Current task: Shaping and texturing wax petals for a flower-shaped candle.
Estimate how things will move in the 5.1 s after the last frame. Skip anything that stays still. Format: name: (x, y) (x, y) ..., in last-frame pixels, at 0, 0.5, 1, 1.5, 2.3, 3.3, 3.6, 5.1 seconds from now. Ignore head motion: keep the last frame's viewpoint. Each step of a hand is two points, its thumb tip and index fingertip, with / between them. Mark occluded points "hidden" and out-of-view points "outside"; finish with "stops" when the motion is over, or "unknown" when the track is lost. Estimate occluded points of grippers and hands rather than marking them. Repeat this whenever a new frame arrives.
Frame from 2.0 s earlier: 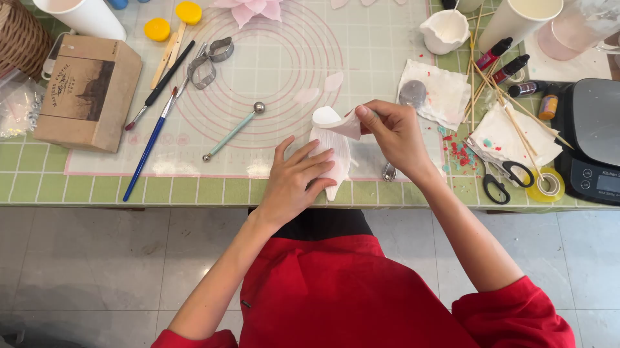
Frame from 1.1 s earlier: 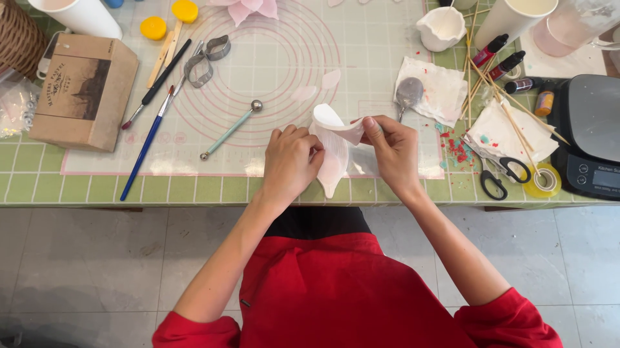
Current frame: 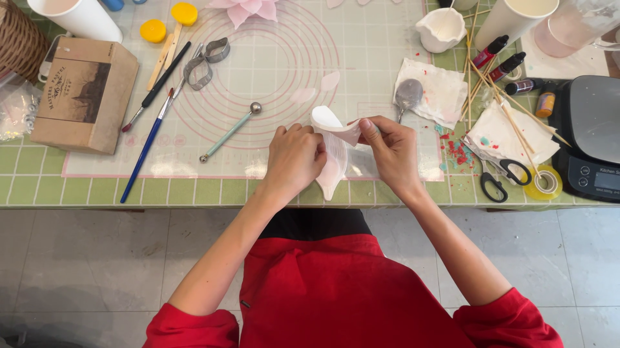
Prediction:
white silicone petal veiner, upper half: (334, 126) (335, 127) (337, 123) (335, 123) (334, 123) (325, 140) (328, 135) (328, 135)
left hand: (320, 154)/(318, 154) (312, 144)/(309, 141) (317, 156)/(321, 152) (314, 156)/(319, 152) (312, 158)/(314, 152) (279, 140)/(289, 134) (372, 159)/(376, 153) (570, 174)/(575, 154)
right hand: (363, 123)/(353, 126) (364, 123)/(354, 126) (370, 118)/(358, 121) (367, 118)/(357, 121) (365, 119)/(355, 122) (327, 178)/(325, 161) (360, 168)/(362, 142) (610, 159)/(578, 119)

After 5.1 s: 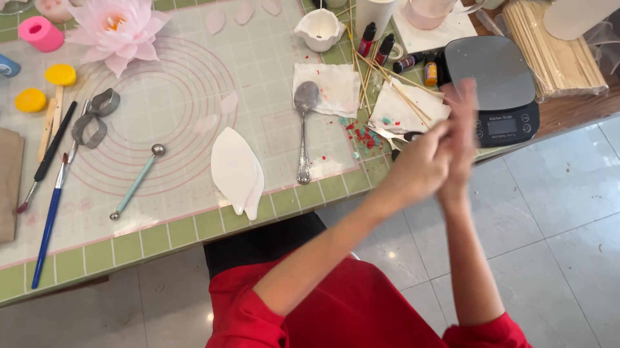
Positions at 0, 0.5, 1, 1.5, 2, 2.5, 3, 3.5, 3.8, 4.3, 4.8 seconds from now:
white silicone petal veiner, upper half: (233, 168) (233, 168) (233, 168) (233, 168) (231, 176) (225, 168) (217, 159) (219, 161) (222, 170) (228, 180) (230, 183)
thin pale pink wax petal: (250, 202) (250, 202) (250, 202) (250, 202) (250, 202) (250, 202) (242, 203) (237, 203) (234, 205) hidden hidden
left hand: (452, 144)/(454, 124) (420, 125)/(443, 91) (409, 137)/(443, 116) (244, 175)/(231, 148) (236, 221)/(231, 214) (214, 189)/(214, 186) (195, 173)/(198, 173) (199, 176)/(200, 175) (219, 193)/(216, 190) (239, 218)/(233, 211) (243, 225)/(238, 219)
right hand: (462, 127)/(437, 97) (477, 111)/(455, 94) (456, 110)/(444, 112) (386, 137)/(422, 86) (280, 197)/(273, 184) (268, 184)/(260, 175) (262, 189)/(234, 187) (266, 186)/(237, 186) (273, 170)/(258, 167) (272, 178)/(257, 168) (272, 181)/(256, 173)

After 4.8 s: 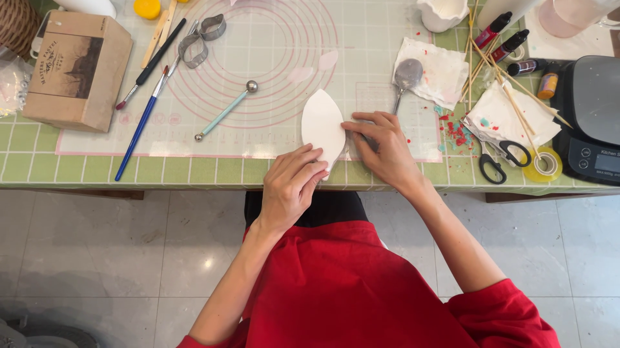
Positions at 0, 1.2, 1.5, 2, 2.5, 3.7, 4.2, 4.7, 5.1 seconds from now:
left hand: (324, 172)/(322, 164) (311, 175)/(323, 167) (313, 173)/(320, 169) (323, 182)/(319, 174) (325, 175)/(320, 166) (315, 160)/(318, 156) (331, 166)/(324, 145) (315, 152)/(316, 150) (321, 156)/(320, 140)
right hand: (358, 140)/(346, 127) (342, 174)/(333, 162) (342, 173)/(331, 165) (353, 170)/(333, 158) (338, 176)/(331, 162) (336, 166)/(334, 153) (335, 153)/(337, 145) (340, 166)/(331, 145) (345, 155)/(334, 141)

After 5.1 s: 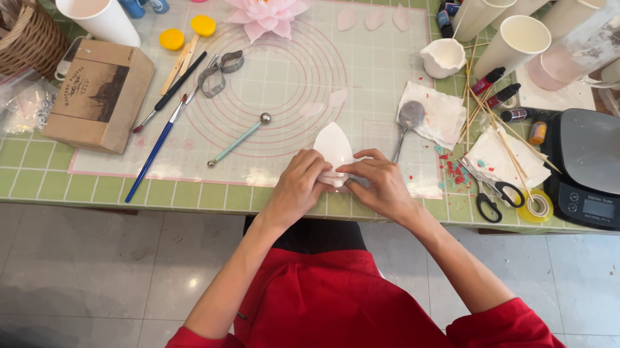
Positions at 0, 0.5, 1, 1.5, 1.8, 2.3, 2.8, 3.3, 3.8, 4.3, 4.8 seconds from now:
white silicone petal veiner, upper half: (333, 151) (331, 149) (333, 147) (333, 148) (334, 145) (334, 146) (333, 145) (334, 150) (334, 154) (330, 147) (315, 121)
white silicone petal veiner, lower half: (334, 182) (334, 183) (334, 179) (336, 169) (336, 169) (337, 173) (335, 176) (337, 180) (340, 196) (335, 195) (335, 195)
left hand: (327, 184)/(327, 169) (319, 176)/(325, 173) (322, 179)/(329, 164) (322, 170)/(327, 163) (327, 180)/(332, 158) (323, 175)/(329, 159) (323, 175)/(330, 159) (328, 176)/(329, 163) (338, 197)/(338, 170) (314, 144)/(319, 149) (297, 95)/(303, 108)
right hand: (350, 184)/(340, 170) (349, 190)/(340, 166) (353, 180)/(342, 165) (347, 175)/(340, 157) (351, 173)/(338, 157) (349, 171)/(339, 155) (350, 174)/(339, 157) (357, 168)/(339, 159) (351, 176)/(340, 165) (366, 183)/(361, 150) (360, 172)/(338, 159)

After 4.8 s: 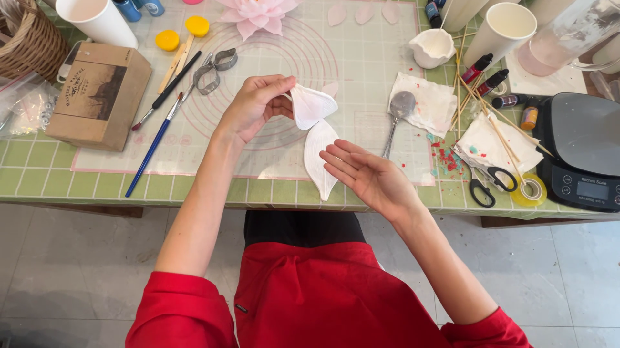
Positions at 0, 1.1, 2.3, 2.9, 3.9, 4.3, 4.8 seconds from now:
white silicone petal veiner, upper half: (310, 104) (337, 128) (307, 96) (270, 158) (282, 166) stops
thin pale pink wax petal: (308, 106) (342, 155) (355, 136) (382, 134) (362, 158) (376, 152) (362, 176)
left hand: (292, 80)/(298, 92) (342, 147)/(337, 156) (268, 74)/(280, 82) (260, 95)/(267, 109) (348, 145)/(346, 138) (367, 143)/(363, 135) (355, 161)/(363, 157)
right hand: (356, 153)/(334, 142) (348, 160)/(336, 157) (370, 148)/(358, 138) (400, 132)/(394, 140) (369, 147)/(349, 152) (373, 130)/(346, 128) (382, 132)/(343, 152)

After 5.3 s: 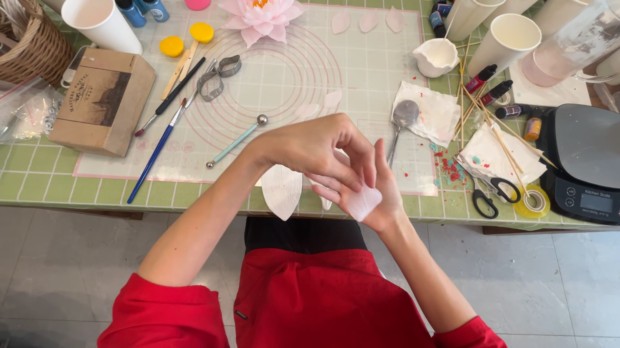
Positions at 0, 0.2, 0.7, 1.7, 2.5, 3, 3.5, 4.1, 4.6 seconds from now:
thin pale pink wax petal: (363, 202) (351, 181) (352, 177) (352, 159) (356, 161) (356, 160) (357, 157) stops
teal-handled metal ball tool: (235, 142) (235, 142) (235, 142) (237, 137) (328, 159) (330, 163) (332, 173) (326, 163) (325, 163)
left hand: (356, 188)/(367, 186) (350, 176)/(357, 171) (360, 162)/(357, 157) (238, 144)/(231, 143) (325, 164)/(316, 169) (331, 168)/(316, 173) (334, 180)/(322, 179) (325, 169)/(314, 167) (324, 168)/(312, 169)
right hand: (382, 140)/(321, 148) (389, 142)/(337, 136) (386, 135)/(347, 127) (381, 128)/(330, 120) (397, 127)/(340, 117) (399, 128)/(338, 120) (399, 131)/(339, 121) (401, 129)/(343, 120) (401, 128)/(345, 123)

